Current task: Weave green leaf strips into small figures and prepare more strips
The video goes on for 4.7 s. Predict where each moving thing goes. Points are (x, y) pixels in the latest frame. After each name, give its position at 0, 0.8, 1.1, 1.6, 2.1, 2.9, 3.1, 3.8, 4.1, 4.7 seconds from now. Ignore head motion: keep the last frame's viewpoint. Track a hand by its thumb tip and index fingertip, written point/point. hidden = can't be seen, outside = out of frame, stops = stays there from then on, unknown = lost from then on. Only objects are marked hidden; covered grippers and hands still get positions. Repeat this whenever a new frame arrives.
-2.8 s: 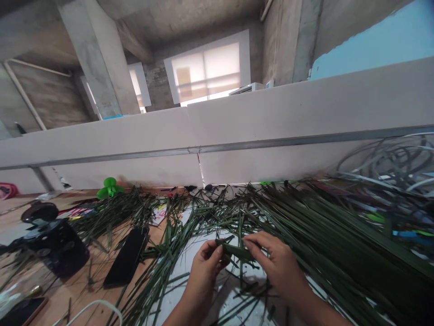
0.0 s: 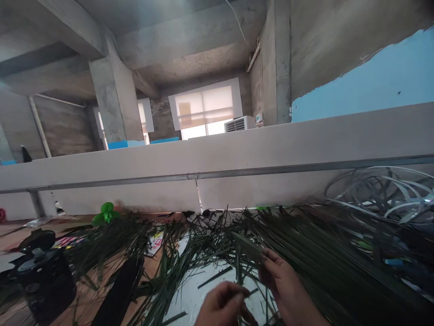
woven green leaf grasshopper: (248, 247) (216, 268) (215, 267) (217, 266) (224, 258) (209, 282) (219, 290) (232, 309) (232, 314) (235, 314)
left hand: (245, 293)/(249, 296) (204, 262)/(202, 258) (201, 262)/(200, 259) (196, 258)/(201, 256) (202, 265)/(207, 267) (201, 264)/(206, 265) (211, 271)/(217, 275) (229, 284)/(230, 296) (230, 287)/(230, 297) (232, 289)/(235, 299)
right hand: (254, 257)/(258, 257) (230, 291)/(229, 295) (231, 292)/(232, 295) (236, 280)/(237, 282) (248, 262)/(248, 261) (234, 292)/(235, 293) (236, 289)/(234, 283) (240, 294)/(241, 306) (239, 295)/(235, 301) (244, 294)/(235, 299)

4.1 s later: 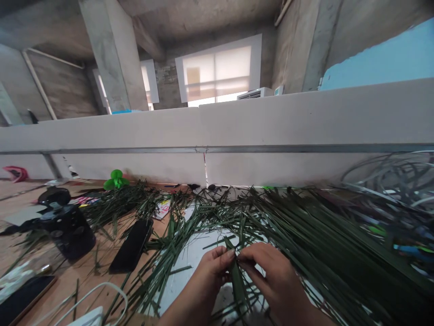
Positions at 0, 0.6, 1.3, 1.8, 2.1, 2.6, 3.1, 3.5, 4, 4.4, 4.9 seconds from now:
woven green leaf grasshopper: (236, 273) (239, 274) (235, 264) (239, 266) (243, 262) (241, 247) (236, 240) (245, 248) (242, 248) stops
left hand: (236, 252)/(234, 259) (238, 254)/(239, 262) (231, 245)/(233, 248) (233, 249)/(232, 252) (231, 245)/(234, 240) (227, 242)/(223, 249) (222, 240)/(224, 248) (235, 253)/(231, 262) (240, 257)/(237, 260) stops
right hand: (244, 259)/(239, 263) (250, 259)/(241, 262) (253, 246)/(246, 242) (245, 255)/(243, 263) (241, 250)/(244, 259) (257, 230)/(251, 229) (252, 241)/(250, 235) (257, 240)/(254, 236) (257, 240)/(250, 231) (254, 243)/(251, 240) (253, 245)/(248, 246)

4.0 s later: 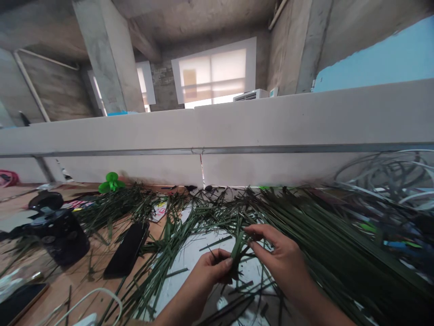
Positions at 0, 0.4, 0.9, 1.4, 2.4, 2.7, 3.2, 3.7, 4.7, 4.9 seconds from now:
woven green leaf grasshopper: (237, 249) (235, 247) (235, 247) (235, 246) (236, 248) (230, 244) (231, 242) (231, 240) (229, 244) (227, 248)
left hand: (235, 258)/(234, 261) (233, 256)/(232, 259) (233, 257)/(232, 260) (234, 257)/(233, 260) (241, 260)/(238, 262) (235, 255)/(234, 257) (234, 252)/(233, 251) (232, 251)/(232, 251) (217, 250)/(220, 243) (211, 250)/(217, 242)
right hand: (252, 240)/(245, 232) (249, 244)/(246, 241) (248, 246)/(244, 247) (243, 253)/(240, 257) (243, 256)/(241, 264) (243, 259)/(233, 254) (240, 255)/(234, 254) (238, 257)/(233, 254) (251, 238)/(245, 232) (241, 247)/(239, 259)

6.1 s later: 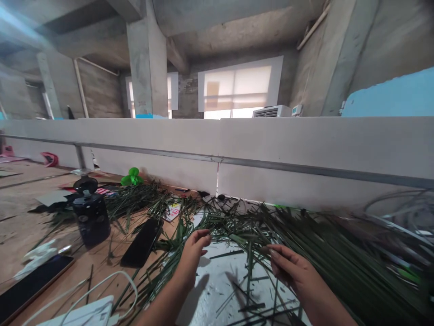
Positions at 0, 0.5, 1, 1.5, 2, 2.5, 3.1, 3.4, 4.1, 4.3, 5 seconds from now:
woven green leaf grasshopper: (244, 243) (258, 231) (242, 243) (241, 247) (247, 249) (247, 250) (251, 250) (254, 253) (256, 256) (250, 261) (245, 269)
left hand: (209, 235)/(210, 232) (235, 254)/(240, 263) (253, 257)/(259, 266) (250, 252)/(248, 258) (238, 254)/(241, 259) (242, 261)/(241, 268) (241, 264)/(241, 268) (246, 268)/(244, 271) (239, 251)/(234, 252) (243, 252)/(243, 246) (248, 263)/(244, 263)
right hand: (268, 249)/(264, 252) (279, 246)/(277, 242) (263, 260)/(259, 255) (252, 269)/(247, 267) (251, 265)/(248, 264) (261, 255)/(258, 256) (253, 261)/(264, 276) (255, 262)/(264, 276) (259, 269)/(268, 282) (256, 281)/(261, 291) (250, 282)/(256, 298)

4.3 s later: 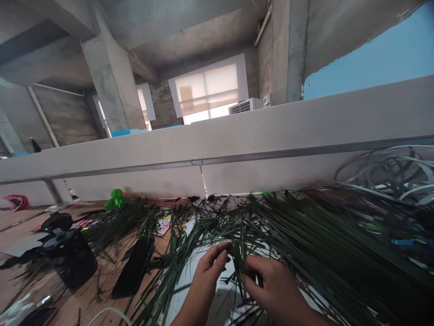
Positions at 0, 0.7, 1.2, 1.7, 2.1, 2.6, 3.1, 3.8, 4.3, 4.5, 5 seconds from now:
woven green leaf grasshopper: (238, 258) (235, 268) (236, 268) (237, 269) (226, 263) (223, 259) (227, 248) (224, 245) (226, 252) (226, 253) (228, 248)
left hand: (228, 252)/(231, 245) (234, 261)/(233, 261) (235, 263)/(234, 264) (235, 265)/(234, 264) (215, 247)/(218, 246) (212, 245)/(214, 245) (209, 243)/(219, 246) (216, 252)/(211, 234) (210, 244)/(214, 247) (209, 244)/(213, 247) (210, 245)/(211, 239)
right hand: (246, 276)/(252, 285) (242, 279)/(249, 293) (242, 278)/(251, 293) (243, 280)/(250, 294) (241, 266)/(249, 281) (229, 297)/(229, 290) (235, 273)/(235, 273) (241, 266)/(241, 272) (242, 268)/(246, 277) (243, 265)/(249, 276) (246, 260)/(246, 262)

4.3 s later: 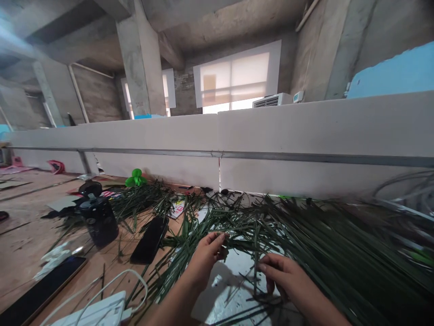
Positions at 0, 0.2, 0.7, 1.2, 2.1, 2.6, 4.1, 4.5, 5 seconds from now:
woven green leaf grasshopper: (241, 244) (241, 245) (242, 241) (242, 244) (239, 247) (261, 251) (205, 177) (205, 176) (211, 180)
left hand: (226, 234)/(228, 237) (226, 233)/(226, 237) (225, 234)/(225, 230) (229, 236)/(231, 240) (225, 235)/(226, 238) (262, 254)/(261, 256) (213, 192)/(212, 187) (212, 189)/(212, 185) (218, 192)/(218, 188)
right hand: (256, 263)/(259, 273) (257, 260)/(261, 272) (261, 256)/(260, 258) (264, 256)/(262, 253) (264, 252)/(260, 253) (265, 250)/(262, 252) unknown

